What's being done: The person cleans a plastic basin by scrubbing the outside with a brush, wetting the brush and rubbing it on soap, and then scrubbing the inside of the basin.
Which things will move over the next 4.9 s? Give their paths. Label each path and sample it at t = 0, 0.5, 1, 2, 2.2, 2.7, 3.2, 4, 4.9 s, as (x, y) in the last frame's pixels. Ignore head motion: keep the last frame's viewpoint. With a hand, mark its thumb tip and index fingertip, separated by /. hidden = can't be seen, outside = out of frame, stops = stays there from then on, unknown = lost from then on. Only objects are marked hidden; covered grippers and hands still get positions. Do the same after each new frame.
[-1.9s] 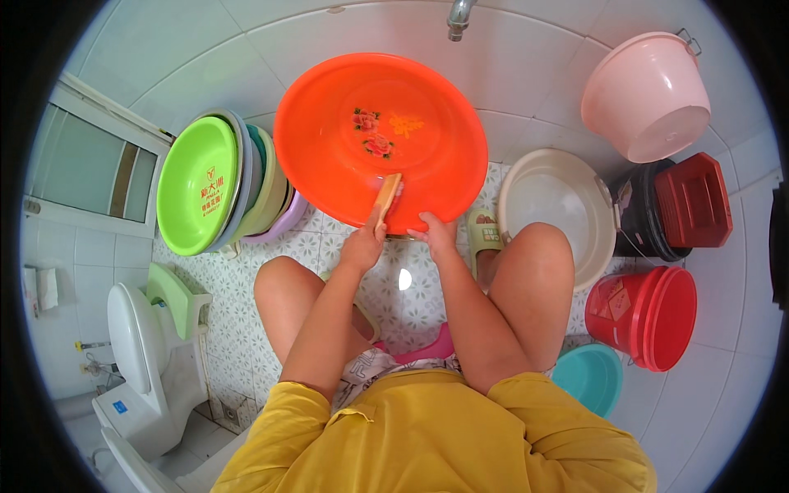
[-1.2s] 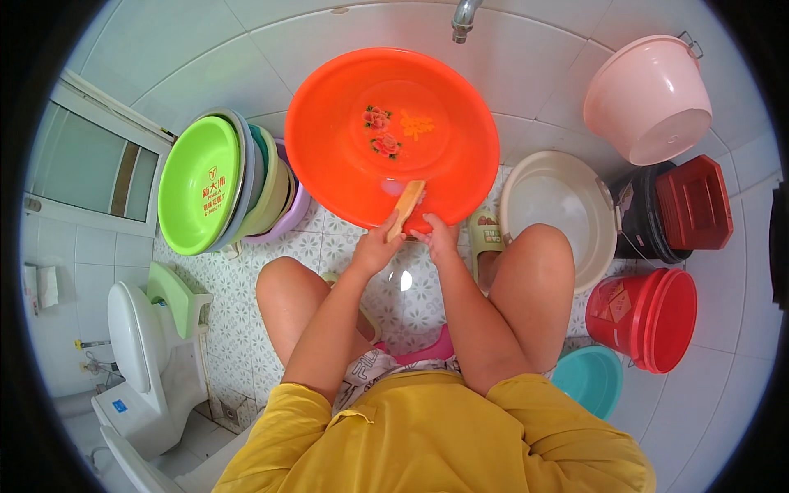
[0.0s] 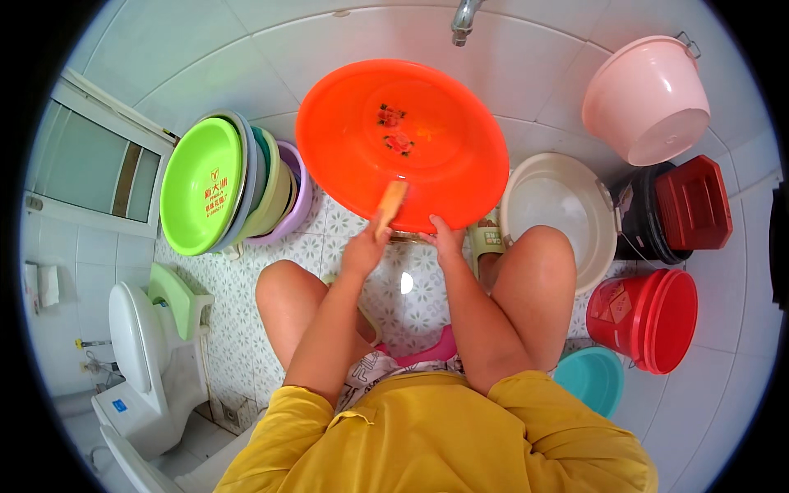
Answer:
wooden scrub brush: (390, 207) (413, 219) (413, 220) (378, 216) (414, 228) (409, 226) (377, 216) (409, 223) (408, 226)
left hand: (390, 231)/(380, 211) (410, 245)/(400, 221) (409, 250)/(399, 224) (383, 246)/(370, 222) (410, 261)/(399, 234) (403, 261)/(391, 233) (384, 249)/(370, 223) (406, 256)/(398, 224) (407, 260)/(398, 226)

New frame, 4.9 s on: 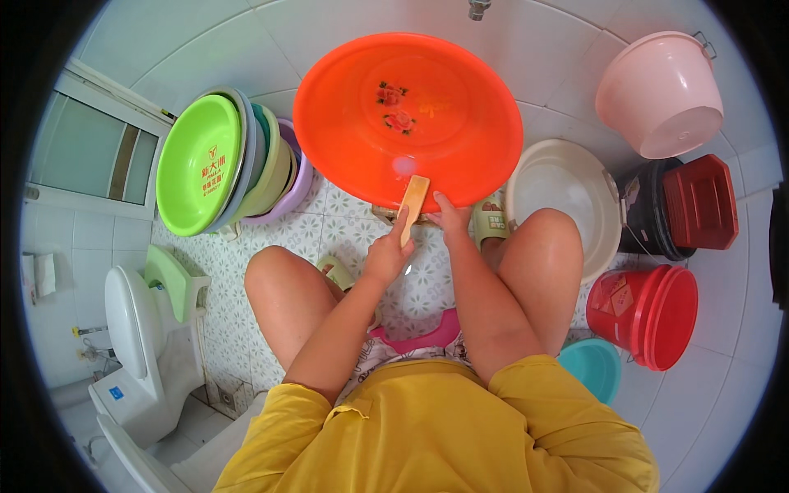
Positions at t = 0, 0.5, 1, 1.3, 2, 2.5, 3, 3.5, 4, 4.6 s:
wooden scrub brush: (412, 206) (394, 195) (373, 179) (424, 194) (428, 187) (416, 181) (368, 165) (398, 176) (412, 180) (409, 184)
left hand: (409, 241)/(401, 205) (395, 219)/(383, 193) (382, 208)/(365, 182) (425, 221)/(411, 195) (426, 215)/(415, 186) (419, 206)/(406, 178) (377, 198)/(363, 170) (402, 203)/(390, 173) (414, 208)/(400, 180) (413, 212)/(398, 184)

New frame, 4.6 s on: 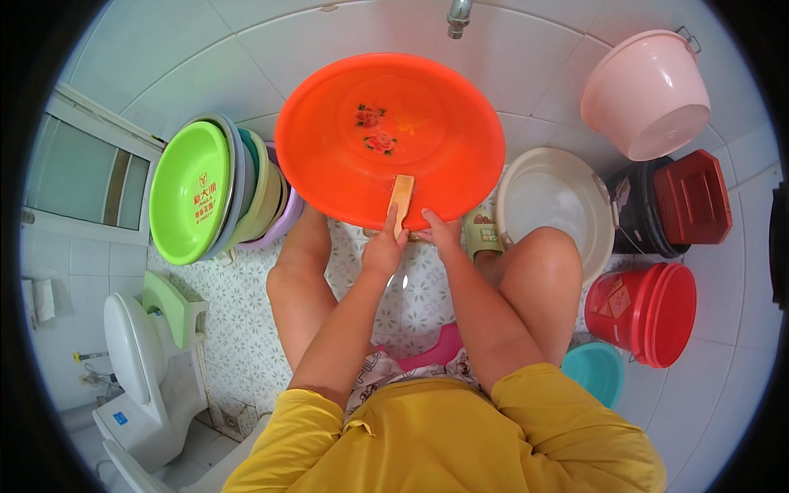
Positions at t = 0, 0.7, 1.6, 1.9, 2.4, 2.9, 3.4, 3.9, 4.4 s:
wooden scrub brush: (399, 203) (407, 206) (367, 200) (397, 199) (358, 198) (365, 209) (396, 222) (404, 223) (383, 224)
left hand: (405, 231)/(389, 204) (410, 233)/(394, 207) (377, 230)/(360, 203) (402, 225)/(385, 199) (367, 229)/(351, 200) (373, 242)/(359, 210) (400, 255)/(385, 223) (406, 258)/(392, 225) (386, 261)/(372, 229)

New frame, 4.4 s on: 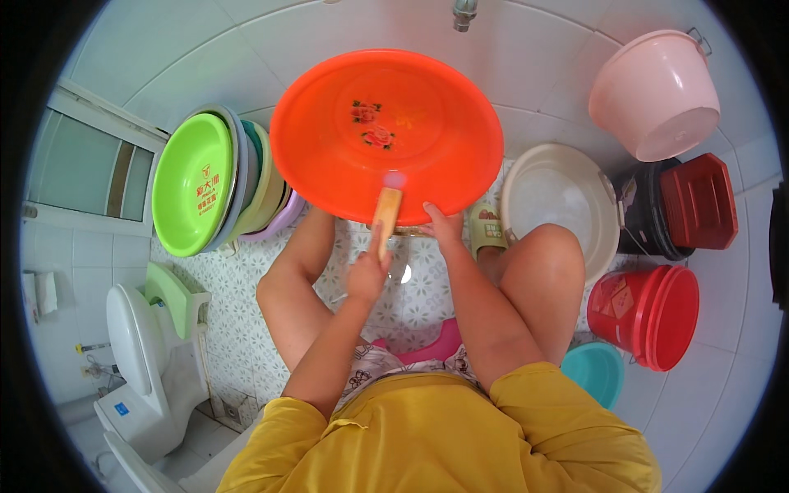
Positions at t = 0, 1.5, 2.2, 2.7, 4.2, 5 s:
wooden scrub brush: (386, 218) (381, 198) (416, 192) (369, 188) (383, 195) (402, 204)
left hand: (388, 255)/(375, 223) (390, 228)/(373, 199) (419, 211)/(402, 186) (379, 210)/(360, 188) (389, 222)/(375, 194) (406, 230)/(393, 208)

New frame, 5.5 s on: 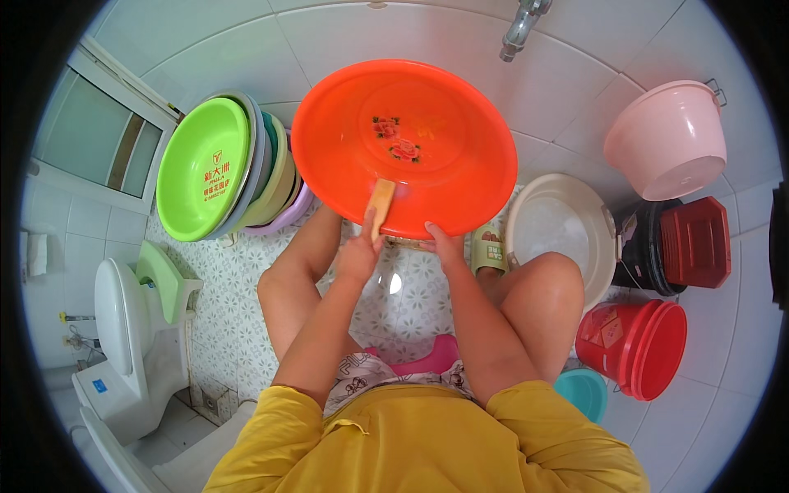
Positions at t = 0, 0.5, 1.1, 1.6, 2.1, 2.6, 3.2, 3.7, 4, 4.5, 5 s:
orange plastic basin with rose print: (404, 148) (405, 148) (404, 148) (406, 149) (406, 149) (403, 147) (401, 146) (400, 146) (388, 145) (391, 147) (397, 149)
wooden scrub brush: (378, 208) (366, 213) (375, 222) (407, 233) (405, 233) (382, 228) (364, 219) (392, 226) (392, 223) (371, 215) (417, 230)
left hand: (384, 240)/(370, 208) (376, 245)/(361, 215) (381, 252)/(370, 223) (408, 265)/(395, 232) (405, 270)/(394, 237) (388, 262)/(371, 230) (368, 255)/(355, 223) (394, 258)/(382, 227) (393, 256)/(384, 222) (375, 246)/(363, 213) (418, 255)/(409, 231)

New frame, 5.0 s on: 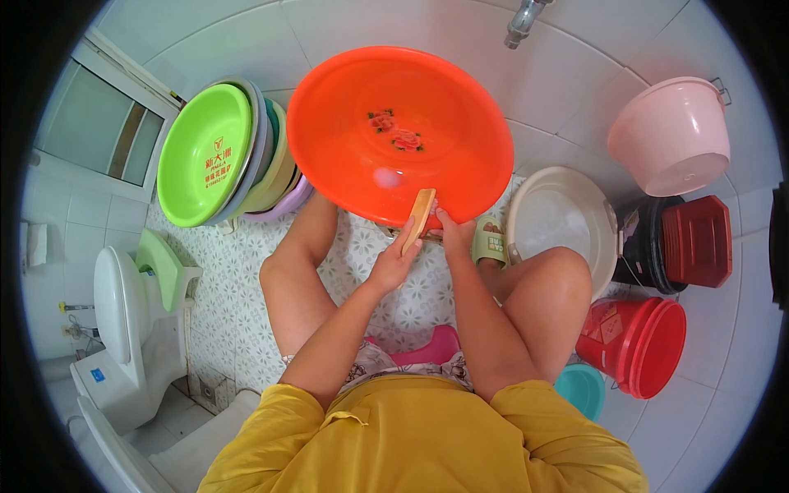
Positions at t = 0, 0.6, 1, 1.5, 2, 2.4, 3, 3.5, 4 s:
orange plastic basin with rose print: (399, 137) (401, 138) (395, 138) (395, 138) (389, 137) (388, 137) (382, 137) stops
wooden scrub brush: (418, 218) (419, 218) (367, 200) (392, 207) (417, 206) (390, 198) (374, 187) (407, 188) (401, 190)
left hand: (419, 244)/(411, 219) (419, 242)/(409, 218) (372, 229)/(358, 198) (391, 235)/(383, 205) (420, 236)/(406, 206) (394, 225)/(382, 196) (380, 213)/(366, 187) (412, 213)/(401, 185) (408, 213)/(390, 188)

